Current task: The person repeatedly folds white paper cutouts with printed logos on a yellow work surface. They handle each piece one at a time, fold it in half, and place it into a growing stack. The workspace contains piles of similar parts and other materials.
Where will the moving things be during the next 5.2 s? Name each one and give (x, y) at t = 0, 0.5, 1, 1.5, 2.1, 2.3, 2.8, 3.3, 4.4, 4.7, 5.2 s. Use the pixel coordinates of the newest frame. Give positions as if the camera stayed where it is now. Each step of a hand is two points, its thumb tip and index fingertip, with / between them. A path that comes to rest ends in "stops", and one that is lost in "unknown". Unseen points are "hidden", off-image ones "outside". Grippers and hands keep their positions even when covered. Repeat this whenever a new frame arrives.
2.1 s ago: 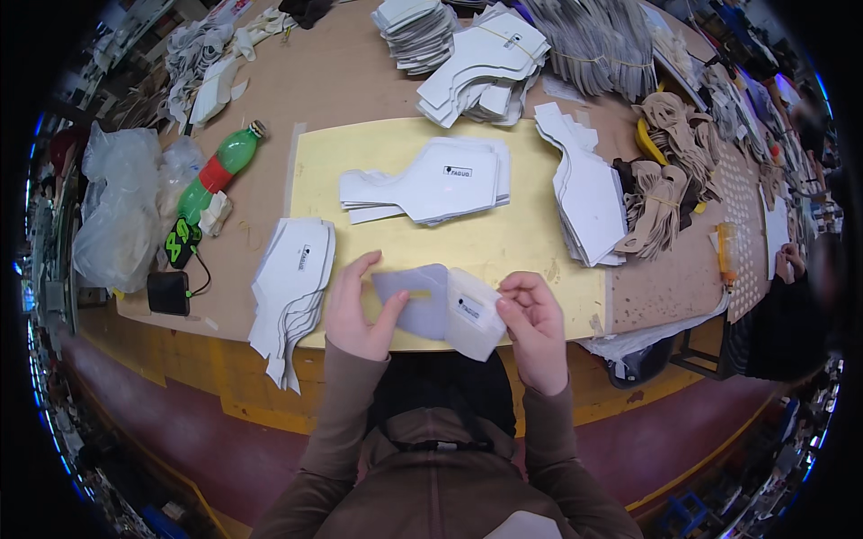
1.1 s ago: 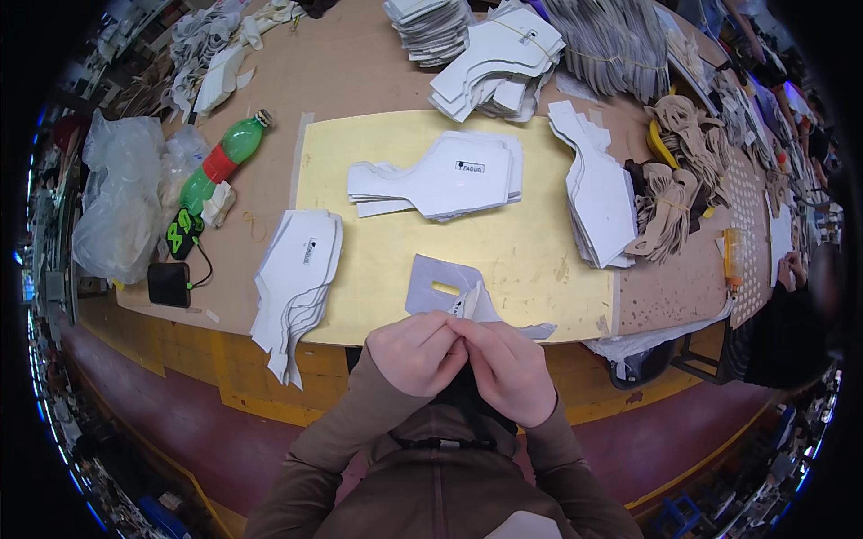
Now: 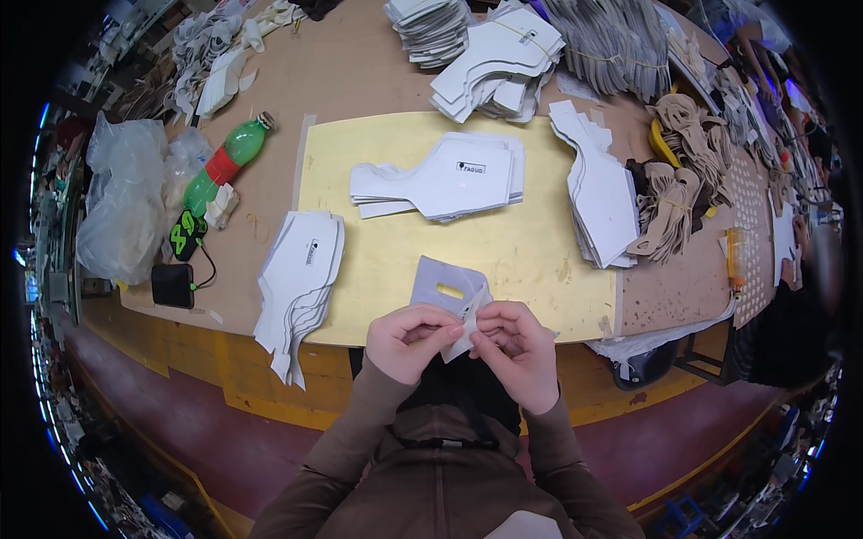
white shoe cutout with rectangular slot: (456, 296) (457, 305) (471, 313) (464, 320) (480, 339) (480, 340) (487, 337) (517, 323) (538, 290) (528, 290) (458, 325)
small FAGUO logo label: (468, 317) (440, 315) (459, 317) (449, 320) (458, 332) (459, 333) (461, 331) (426, 316) (553, 309) (595, 299) (562, 291)
left hand: (456, 329)/(454, 326) (426, 303)/(426, 303) (451, 322)/(444, 309) (441, 321)/(438, 320) (447, 325)/(444, 331) (445, 325)/(442, 333) (449, 326)/(444, 333) (409, 313)/(406, 320) (508, 310)/(504, 272) (492, 295)/(495, 248) (423, 352)/(437, 332)
right hand: (472, 339)/(478, 314) (488, 338)/(503, 331) (460, 340)/(481, 291) (459, 342)/(470, 310) (503, 343)/(524, 318) (506, 344)/(527, 318) (522, 337)/(528, 305) (566, 317)/(566, 282) (567, 317)/(575, 301) (610, 311)/(617, 301) (579, 300)/(582, 291)

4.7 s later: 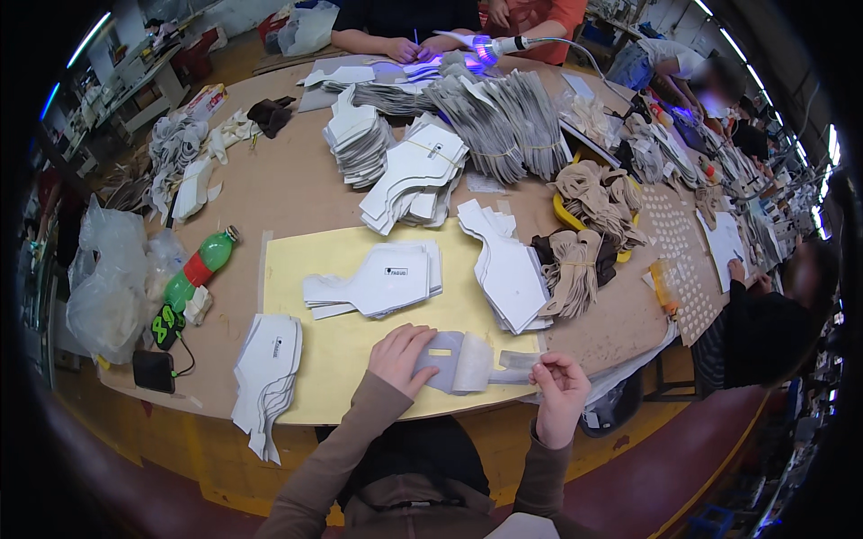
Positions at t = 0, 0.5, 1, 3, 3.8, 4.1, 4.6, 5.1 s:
white shoe cutout with rectangular slot: (462, 364) (406, 401) (278, 397) (413, 469) (412, 476) (415, 479) (386, 453) (412, 403)
small FAGUO logo label: (520, 360) (489, 359) (428, 362) (418, 373) stops
left hand: (433, 373)/(429, 334) (379, 426)/(389, 408) (259, 413)/(257, 392) (410, 372)/(427, 360) (448, 421)/(433, 381) (400, 406)/(400, 380) (375, 466)/(351, 407) (406, 393)/(396, 386)
right hand: (535, 367)/(541, 357) (505, 363)/(507, 355) (444, 369)/(443, 355) (460, 453)/(448, 445) (450, 459)/(437, 450) (449, 458)/(434, 451) (427, 447)/(415, 435) (452, 390)/(451, 379)

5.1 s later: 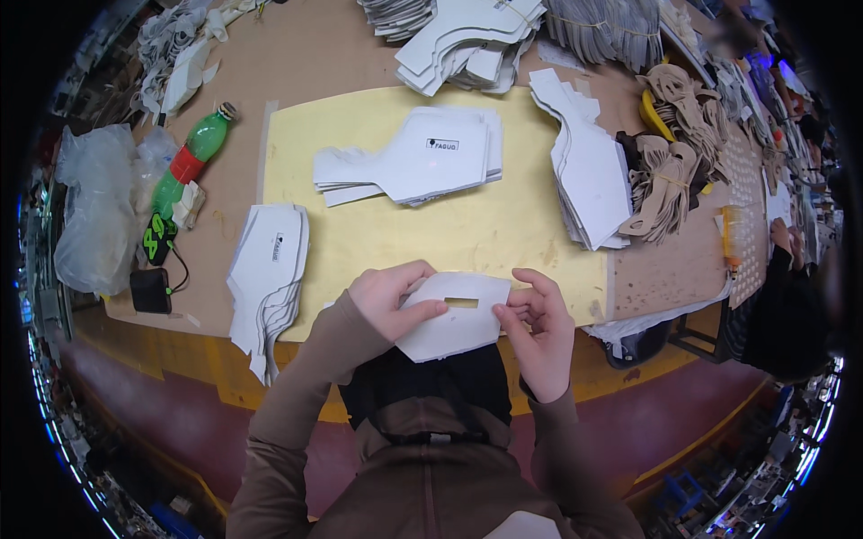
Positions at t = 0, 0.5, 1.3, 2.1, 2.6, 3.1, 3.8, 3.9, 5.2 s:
white shoe cutout with rectangular slot: (446, 321) (453, 313) (457, 310) (457, 308) (455, 307) (455, 307) (454, 306) stops
left hand: (440, 308)/(428, 296) (441, 297)/(430, 273) (442, 299)/(435, 266) (444, 297)/(437, 265) (440, 295)/(429, 263) (439, 294)/(428, 265) (440, 296)/(427, 259) (437, 296)/(431, 265) (434, 336)/(451, 308)
right hand: (498, 309)/(499, 294) (495, 303)/(496, 287) (496, 299)/(497, 285) (486, 302)/(488, 289) (481, 302)/(477, 287) unknown

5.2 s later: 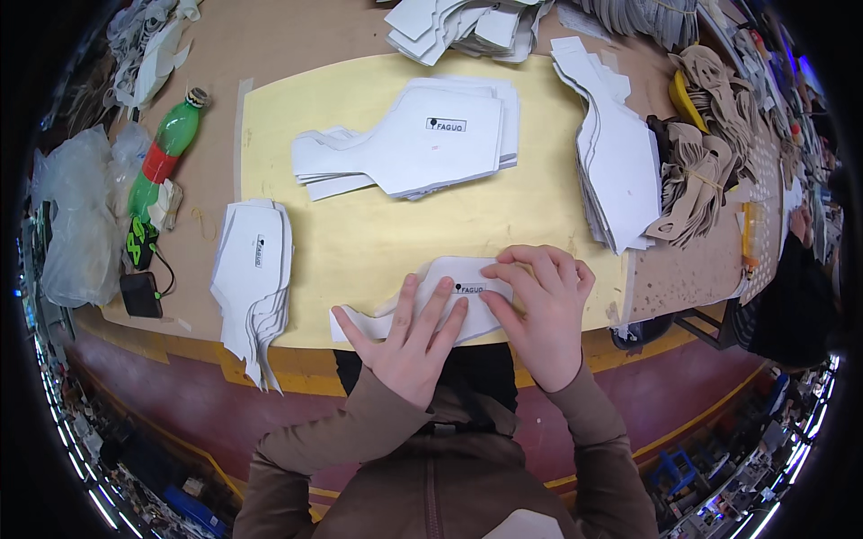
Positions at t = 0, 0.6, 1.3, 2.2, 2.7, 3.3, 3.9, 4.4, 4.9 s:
white shoe cutout with rectangular slot: (456, 298) (448, 293) (459, 286) (461, 303) (494, 329) (515, 284) stops
small FAGUO logo label: (469, 288) (469, 288) hidden hidden (512, 301) (532, 265) stops
thick stack of white logo cutouts: (252, 274) (252, 274) (252, 274) (252, 274) (252, 274) (269, 256) (248, 268) (179, 280) (213, 281)
left hand: (437, 336)/(456, 306) (441, 335)/(463, 299) (456, 318)/(464, 281) (462, 305)/(452, 279) (491, 320)/(475, 297) (273, 259)/(238, 239) (231, 264)/(220, 251) (155, 307)/(151, 274) (213, 305)/(196, 276)
right hand: (492, 296)/(495, 275) (489, 303)/(479, 274) (483, 319)/(494, 266) (483, 285)/(477, 269) (523, 299)/(514, 290) (546, 256)/(547, 246) (546, 253)/(548, 245) stops

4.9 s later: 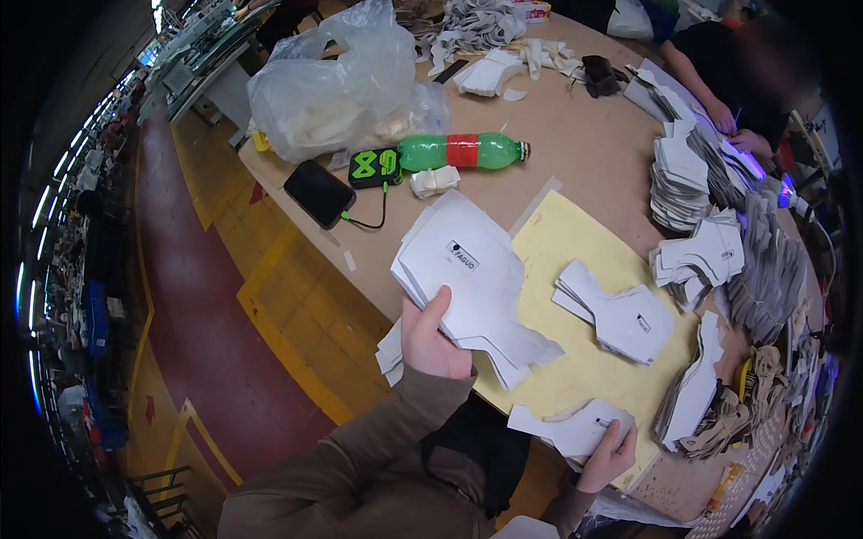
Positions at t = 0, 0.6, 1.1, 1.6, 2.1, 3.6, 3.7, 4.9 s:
thick stack of white logo cutouts: (468, 280) (579, 390) (507, 334) stops
thin stack of white logo cutouts: (391, 353) (391, 353) (439, 284) (407, 243) (413, 237) (448, 297) (451, 299) (488, 315)
left hand: (446, 291)/(432, 254) (561, 385)/(571, 354) (477, 304)/(474, 266) (382, 250)/(375, 249) (382, 255)/(368, 254) (426, 287)/(400, 235) (430, 291)/(406, 238) (481, 318)/(472, 260)

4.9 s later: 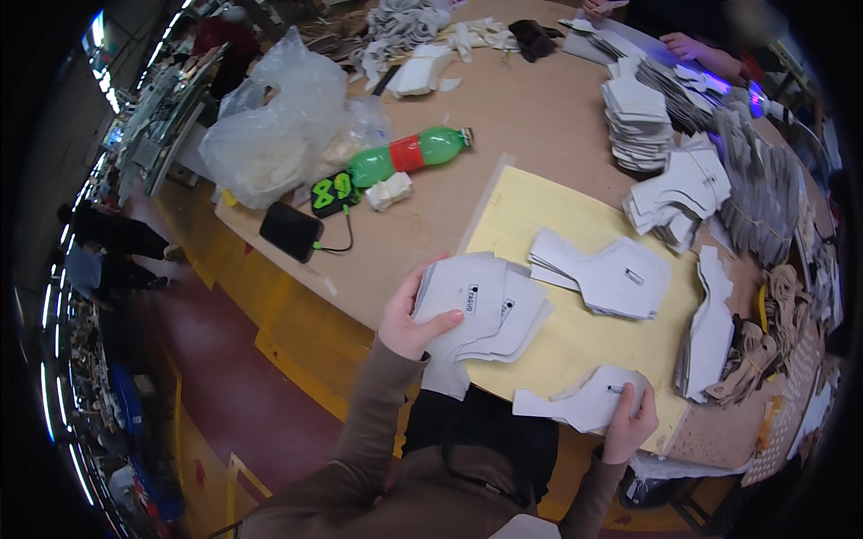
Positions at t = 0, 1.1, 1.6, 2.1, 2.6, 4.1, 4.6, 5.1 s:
white shoe cutout with rectangular slot: (593, 400) (603, 400) (603, 398) (602, 399) (602, 398) (583, 392) (569, 378) (551, 368)
small FAGUO logo label: (615, 389) (622, 389) (621, 387) (621, 388) (620, 388) (601, 384) (582, 370) (563, 359)
thick stack of white logo cutouts: (516, 315) (411, 239) stops
thin stack of white logo cutouts: (460, 309) (401, 279) (401, 281) (399, 268) (399, 268) hidden hidden hidden
left hand: (460, 313)/(440, 258) (405, 291)/(369, 276) (406, 291)/(370, 278) (388, 294)/(343, 282) (417, 290)/(397, 263) (557, 362)/(575, 328) (561, 366)/(564, 353) (554, 358)/(555, 348)
right hand: (628, 388)/(635, 380) (637, 384)/(640, 376) (637, 384)/(642, 376) (635, 384)/(640, 376) (635, 384)/(639, 376) (615, 384)/(620, 369) (604, 375)/(605, 359) (576, 370)/(576, 366)

